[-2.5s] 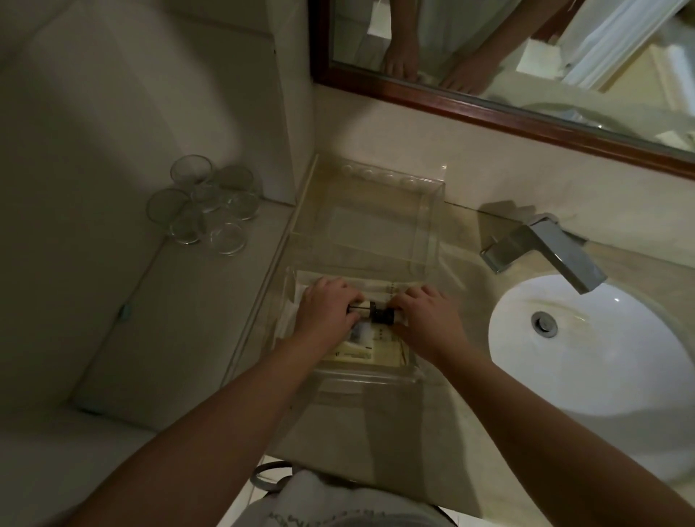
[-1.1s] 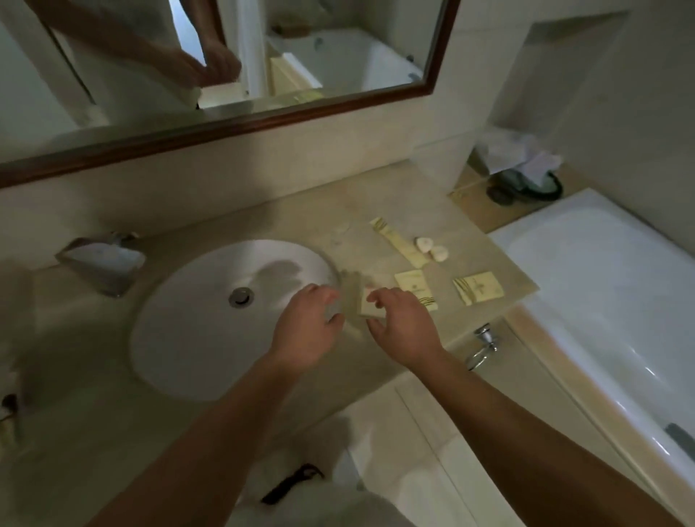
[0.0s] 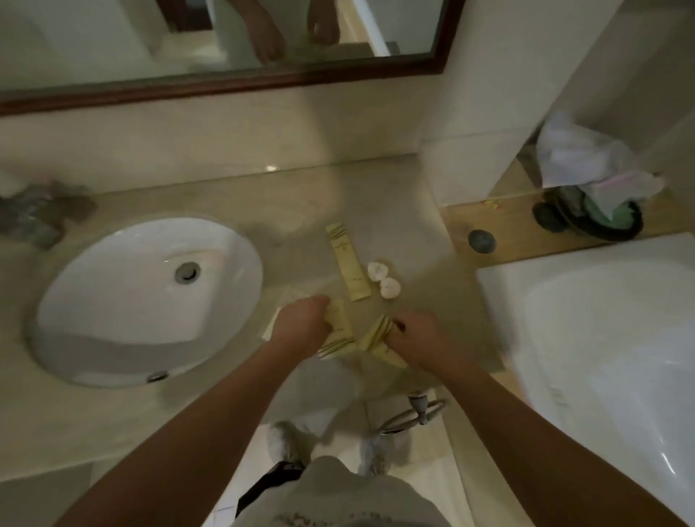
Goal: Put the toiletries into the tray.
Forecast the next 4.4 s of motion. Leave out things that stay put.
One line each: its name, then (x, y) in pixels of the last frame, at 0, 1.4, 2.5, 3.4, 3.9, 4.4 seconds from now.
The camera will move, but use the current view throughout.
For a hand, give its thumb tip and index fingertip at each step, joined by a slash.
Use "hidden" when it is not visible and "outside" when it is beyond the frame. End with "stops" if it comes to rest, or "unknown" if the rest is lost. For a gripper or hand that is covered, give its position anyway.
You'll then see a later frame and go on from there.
square yellow packet: (336, 328) outside outside outside outside outside
square yellow packet: (384, 341) outside outside outside outside outside
left hand: (327, 323)/(327, 306) outside outside outside outside outside
right hand: (385, 332)/(400, 342) outside outside outside outside outside

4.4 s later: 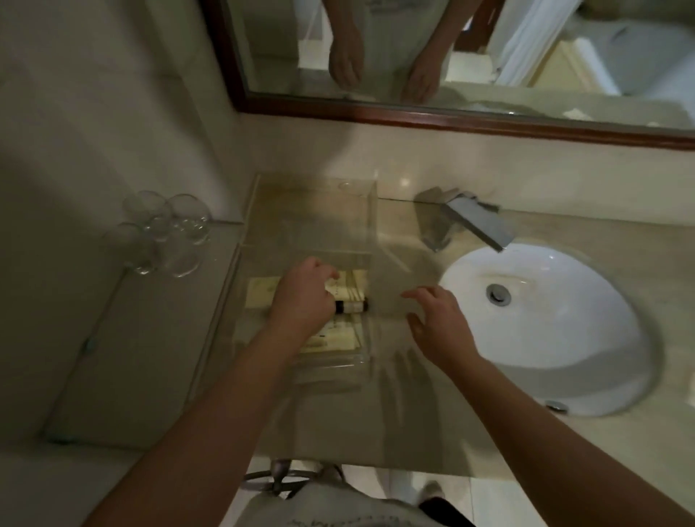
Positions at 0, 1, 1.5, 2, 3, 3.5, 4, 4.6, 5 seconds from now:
round white soap: hidden outside outside outside (548, 521) (397, 365) hidden hidden hidden
round white soap: hidden outside outside outside (559, 442) (410, 328) (373, 291) (353, 305) (340, 310)
left hand: (324, 290)/(336, 269) outside outside outside (507, 475)/(465, 445) (394, 358)/(367, 345) (374, 330)/(352, 326) (364, 340)/(354, 341) (360, 341)/(356, 339)
right hand: (411, 317)/(404, 295) outside outside outside (524, 435)/(508, 410) (399, 333)/(389, 315) (367, 300)/(364, 282) (351, 318)/(344, 294) (344, 316)/(345, 308)

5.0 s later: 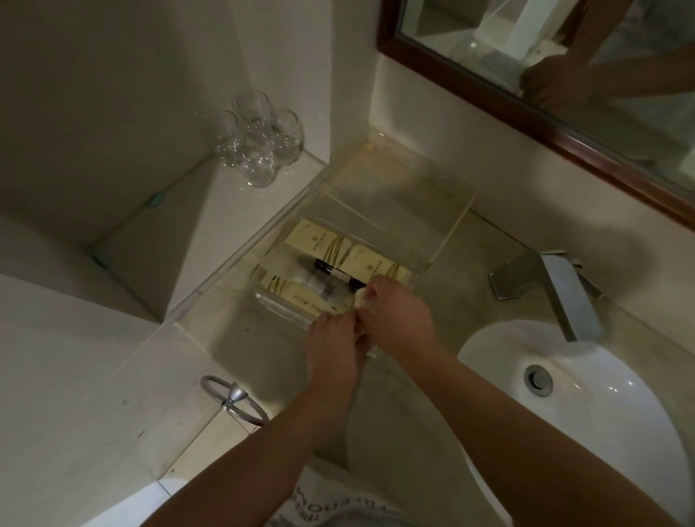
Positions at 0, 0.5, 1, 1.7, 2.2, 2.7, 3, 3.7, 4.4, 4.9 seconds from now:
long yellow packet: outside outside outside outside outside outside outside outside (522, 519) (410, 391)
clear sachet with white pad: outside outside outside outside outside outside outside outside outside (312, 412)
left hand: (366, 336)/(364, 332) (341, 313)/(341, 295) (360, 313)/(365, 297) (360, 310)/(364, 295) (440, 370)/(448, 351) outside outside outside outside (316, 417)/(307, 422)
right hand: (365, 304)/(370, 298) (356, 324)/(372, 306) (366, 332)/(378, 315) (368, 320)/(382, 310) (471, 382)/(483, 378) outside outside outside outside (431, 365)/(410, 379)

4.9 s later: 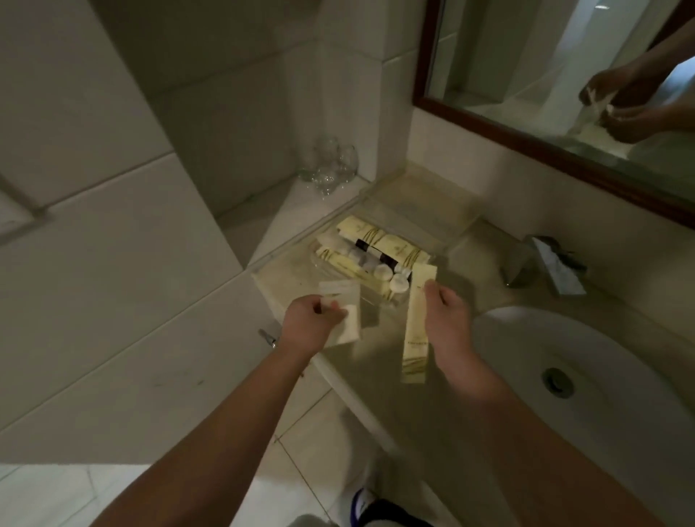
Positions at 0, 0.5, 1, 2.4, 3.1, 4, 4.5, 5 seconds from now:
long yellow packet: (418, 323) (357, 266) (346, 259) (347, 273) (356, 275) (350, 276) (354, 278) (359, 278)
clear sachet with white pad: (342, 313) (333, 251) (318, 237) (304, 260) (307, 271) (318, 252) (325, 260) (323, 254)
left hand: (345, 310)/(338, 314) (336, 240)/(339, 243) (327, 237)/(323, 231) (319, 247)/(307, 250) (323, 257)/(317, 252) (325, 241)/(322, 240) (332, 250)/(330, 252) (328, 247)/(329, 243)
right hand: (430, 283)/(415, 296) (366, 252)/(362, 251) (356, 248)/(359, 246) (370, 282)/(371, 278) (381, 269)/(391, 268) (358, 270)/(353, 265) (358, 281)/(371, 272) (369, 288)/(376, 277)

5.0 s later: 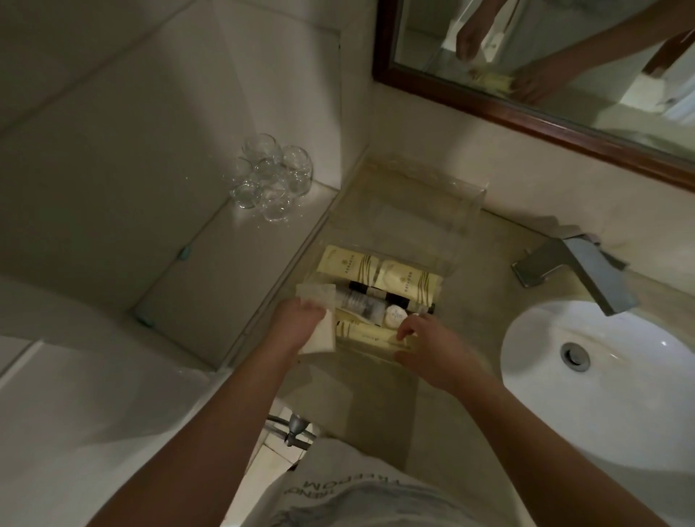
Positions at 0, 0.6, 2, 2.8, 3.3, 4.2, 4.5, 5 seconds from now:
long yellow packet: (372, 338) (368, 335) (370, 332) (383, 322) (393, 315) stops
clear sachet with white pad: (317, 318) (322, 320) (323, 318) (359, 318) (391, 245) stops
clear acrylic tray: (369, 312) (369, 312) (369, 312) (369, 312) (368, 308) (364, 286) (381, 275) (392, 249)
left hand: (323, 311)/(322, 306) (327, 313)/(327, 311) (327, 310)/(329, 308) (341, 302)/(329, 284) (306, 285)/(299, 274) (302, 270)/(306, 253) (319, 254)/(323, 240) (336, 229)/(334, 218)
right hand: (394, 354)/(398, 336) (388, 352)/(394, 336) (398, 337)/(404, 339) (382, 305)/(384, 304) (434, 305)/(450, 302) (427, 303)/(421, 320) (442, 294)/(435, 311) (448, 270)/(463, 269)

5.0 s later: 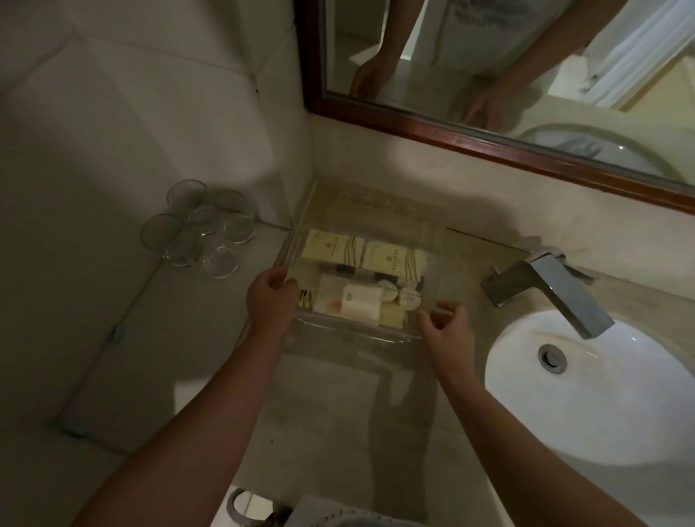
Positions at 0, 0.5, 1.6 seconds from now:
left hand: (292, 283)/(288, 269) (345, 292)/(286, 266) (317, 312)/(315, 299)
right hand: (419, 311)/(434, 306) (385, 292)/(419, 277) (386, 324)/(430, 283)

